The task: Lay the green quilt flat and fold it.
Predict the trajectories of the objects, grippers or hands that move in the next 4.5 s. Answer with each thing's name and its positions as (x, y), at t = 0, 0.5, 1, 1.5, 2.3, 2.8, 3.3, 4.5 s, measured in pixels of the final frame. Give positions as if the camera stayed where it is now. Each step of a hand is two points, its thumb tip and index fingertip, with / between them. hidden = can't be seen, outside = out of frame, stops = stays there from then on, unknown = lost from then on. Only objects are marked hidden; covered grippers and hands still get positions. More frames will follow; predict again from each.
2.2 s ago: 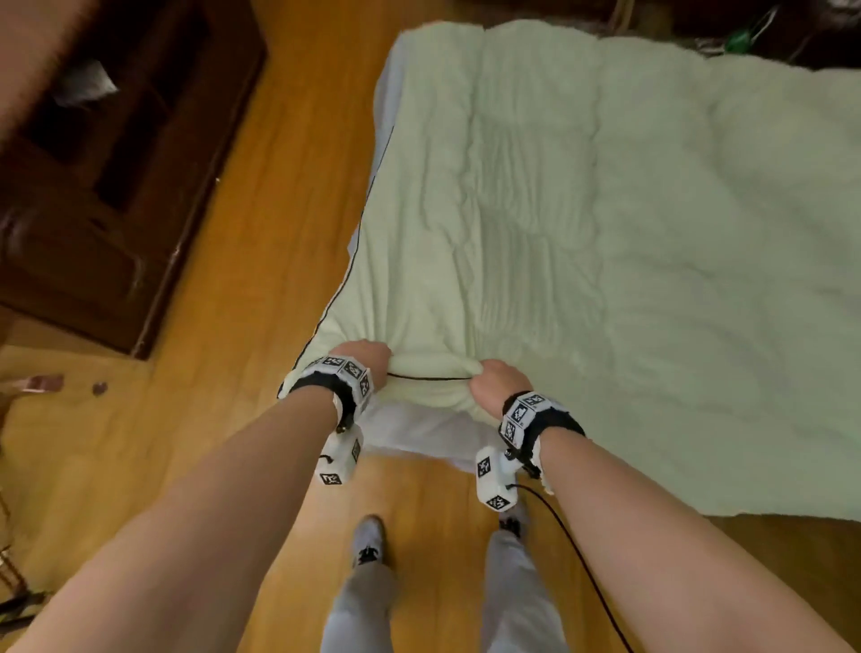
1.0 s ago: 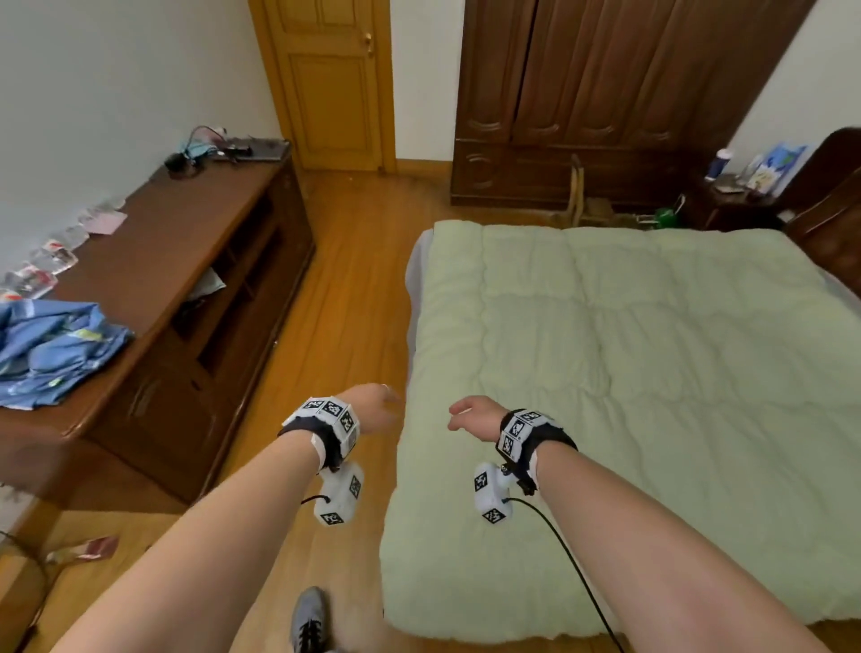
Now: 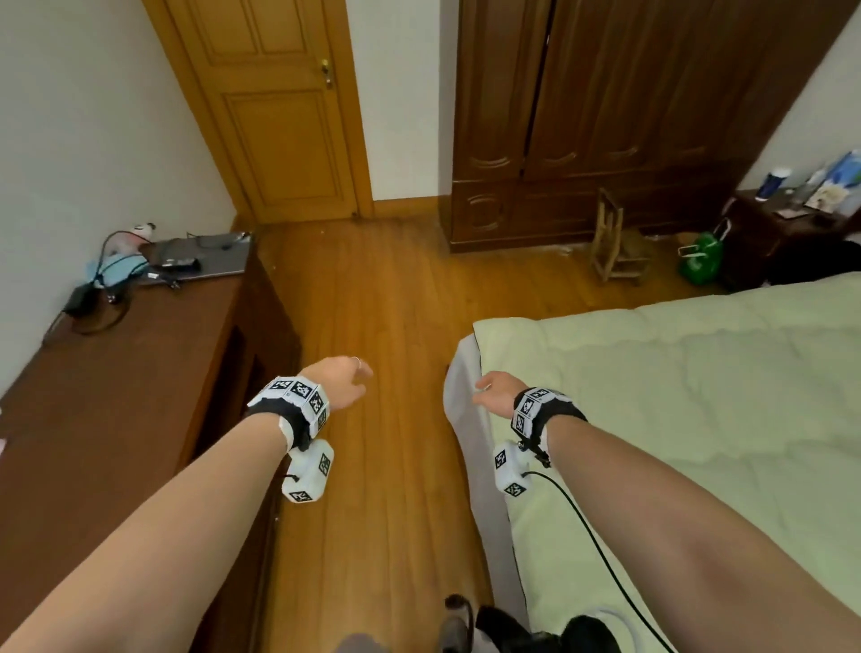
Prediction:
light green quilt: (700, 451) (700, 451) (700, 451) (586, 302) (603, 274) (582, 233) (542, 185) (541, 173)
left hand: (362, 389)/(372, 374) (438, 228)/(448, 228) (506, 203)/(514, 207) (497, 264)/(501, 270) (492, 284)/(509, 282) (488, 219)/(488, 224) (462, 210)/(478, 214) (492, 176)/(488, 189)
right hand: (476, 402)/(479, 387) (501, 258)/(514, 264) (528, 230)/(537, 237) (481, 291)/(499, 300) (520, 267)/(520, 264) (471, 223)/(511, 220) (490, 193)/(490, 200) (515, 144)/(535, 173)

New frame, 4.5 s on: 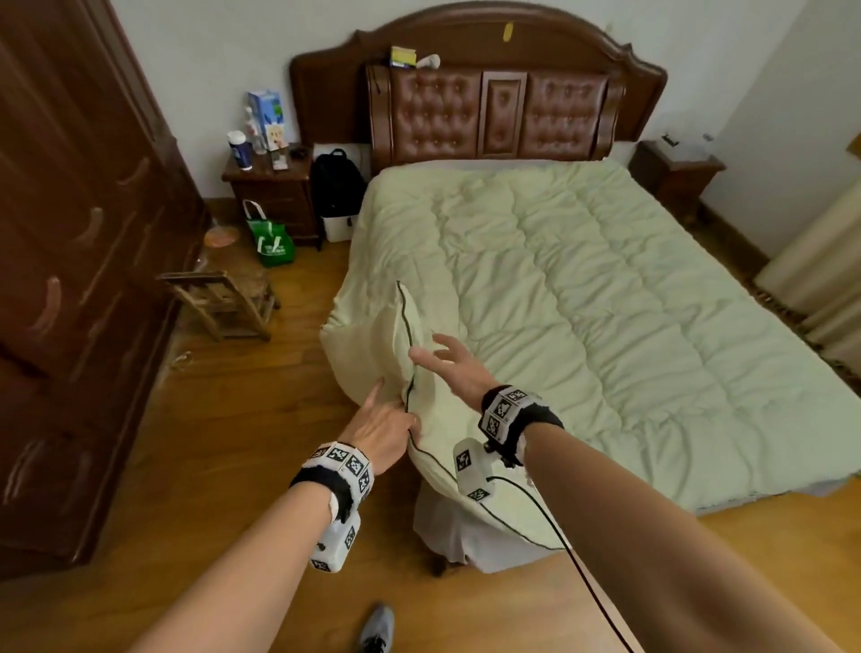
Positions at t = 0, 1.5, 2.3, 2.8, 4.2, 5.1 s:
light green quilt: (565, 330) (578, 310) (643, 305) (665, 310) (623, 327) (623, 327)
left hand: (405, 417)/(422, 432) (687, 318)/(680, 316) outside outside outside outside
right hand: (414, 350)/(429, 341) (787, 409)/(769, 387) outside outside outside outside

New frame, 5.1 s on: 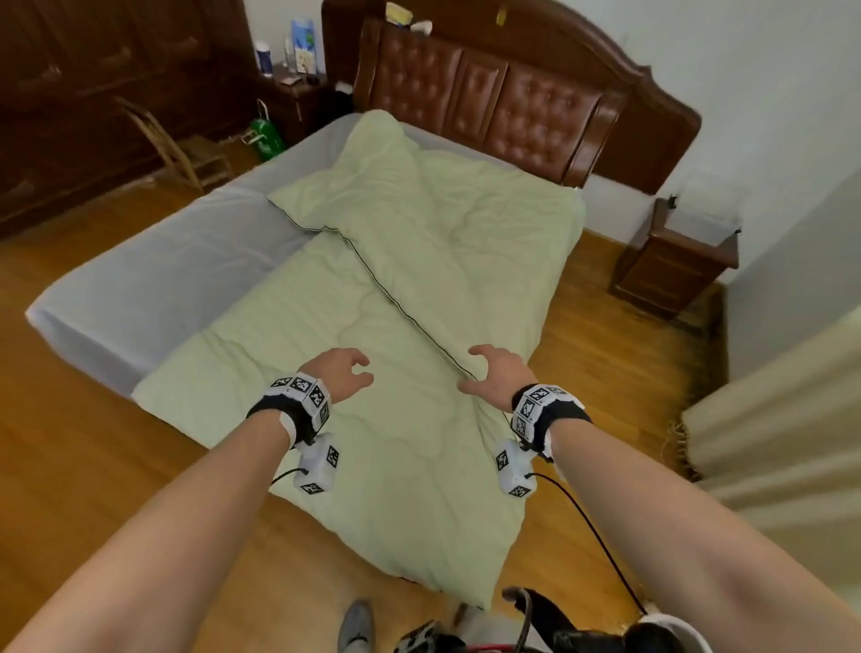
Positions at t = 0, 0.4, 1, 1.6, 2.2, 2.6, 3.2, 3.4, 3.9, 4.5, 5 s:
light green quilt: (390, 323) (390, 323) (390, 323) (390, 323) (396, 299) (405, 282) (450, 246) (460, 243) (456, 249) (468, 235) (487, 219)
left hand: (371, 375)/(367, 362) (459, 360)/(448, 349) (532, 314)/(506, 305) (446, 245)/(426, 247) (422, 249)/(423, 249) (488, 204)/(479, 209) (520, 163)/(510, 177) (564, 168)/(543, 161) (561, 165)/(545, 182) (555, 157)/(549, 154) (604, 116)/(605, 111)
right hand: (458, 383)/(471, 351) (553, 378)/(559, 343) (609, 314)/(603, 280) (498, 238)/(491, 225) (458, 257)/(455, 252) (451, 195)/(461, 204) (558, 201)/(554, 208) (576, 187)/(576, 194) (581, 168)/(578, 173) (594, 176)/(591, 180) (604, 148)/(599, 151)

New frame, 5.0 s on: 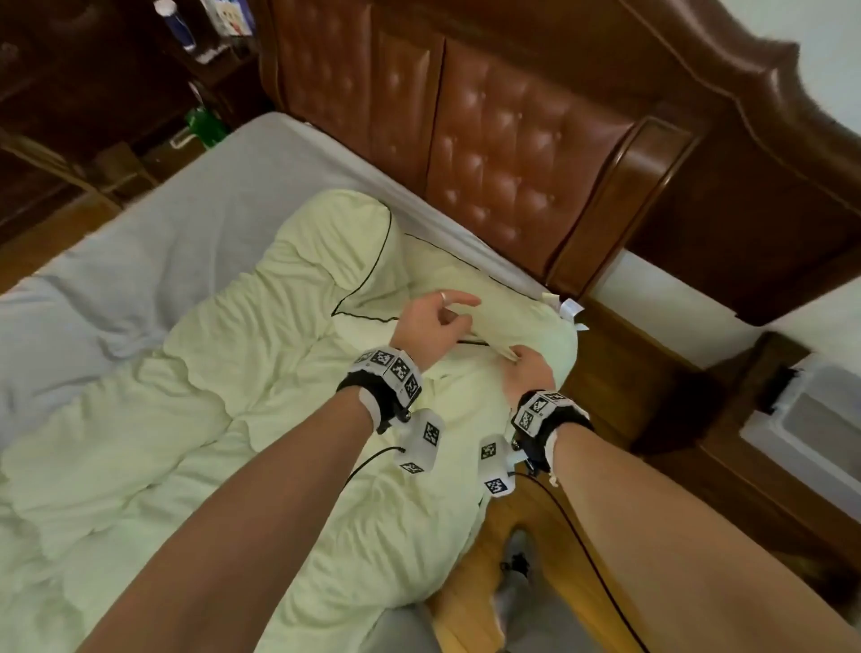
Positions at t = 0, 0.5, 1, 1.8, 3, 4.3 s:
light green quilt: (296, 417) (302, 438) (302, 438) (302, 438) (336, 272) (405, 308)
left hand: (467, 322)/(480, 302) (445, 335)/(448, 319) (210, 332)/(212, 321) (324, 217)/(314, 216) (392, 230)/(365, 219) (516, 325)/(483, 300)
right hand: (510, 357)/(504, 354) (536, 366)/(542, 368) (332, 302)/(341, 297) (354, 188)/(368, 192) (387, 209)/(405, 199) (546, 294)/(561, 289)

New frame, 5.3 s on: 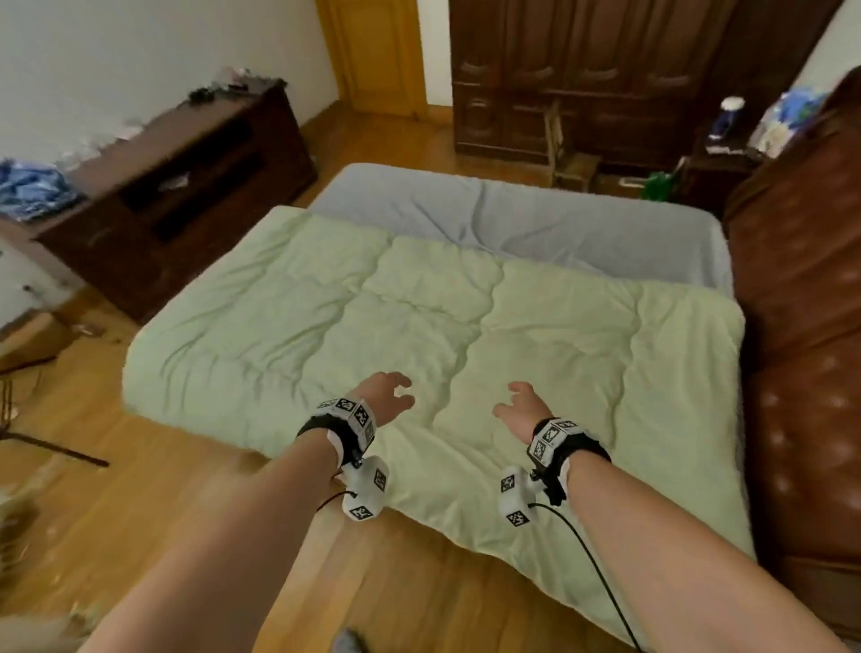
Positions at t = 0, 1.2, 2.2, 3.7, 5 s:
light green quilt: (437, 357) (437, 357) (323, 370) (148, 284) (235, 288)
left hand: (412, 398)/(408, 385) (70, 320)/(77, 311) (275, 456)/(306, 421) (23, 284)/(41, 278) (151, 311)/(166, 320)
right hand: (493, 409)/(508, 387) (168, 334)/(197, 327) (326, 440)/(339, 457) (90, 307)/(116, 309) (141, 327)/(175, 326)

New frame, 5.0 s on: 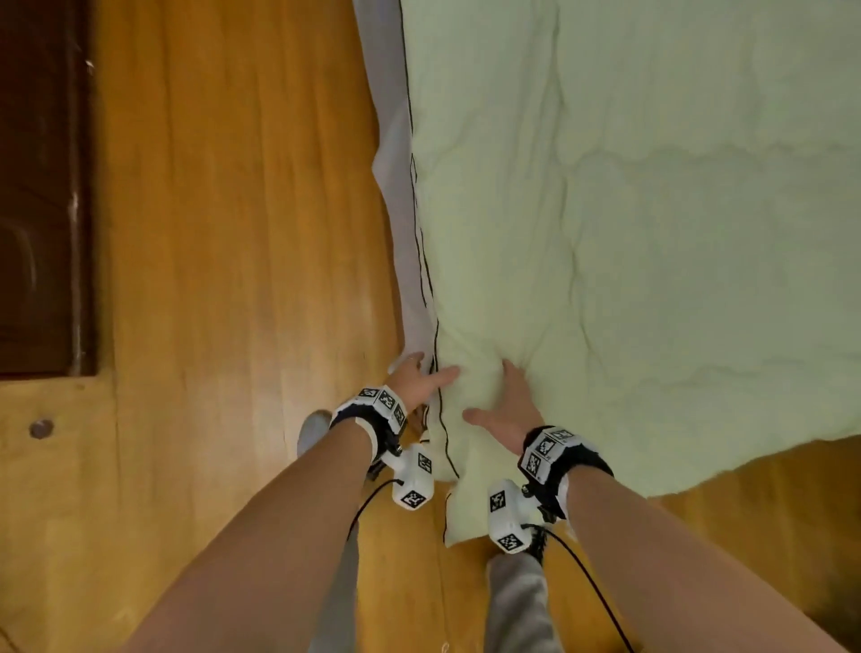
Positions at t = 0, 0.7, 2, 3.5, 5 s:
light green quilt: (632, 229) (699, 264) outside outside outside
left hand: (463, 369)/(426, 357) (564, 462)/(507, 437) outside outside outside
right hand: (462, 411)/(506, 363) (573, 500)/(569, 451) outside outside outside

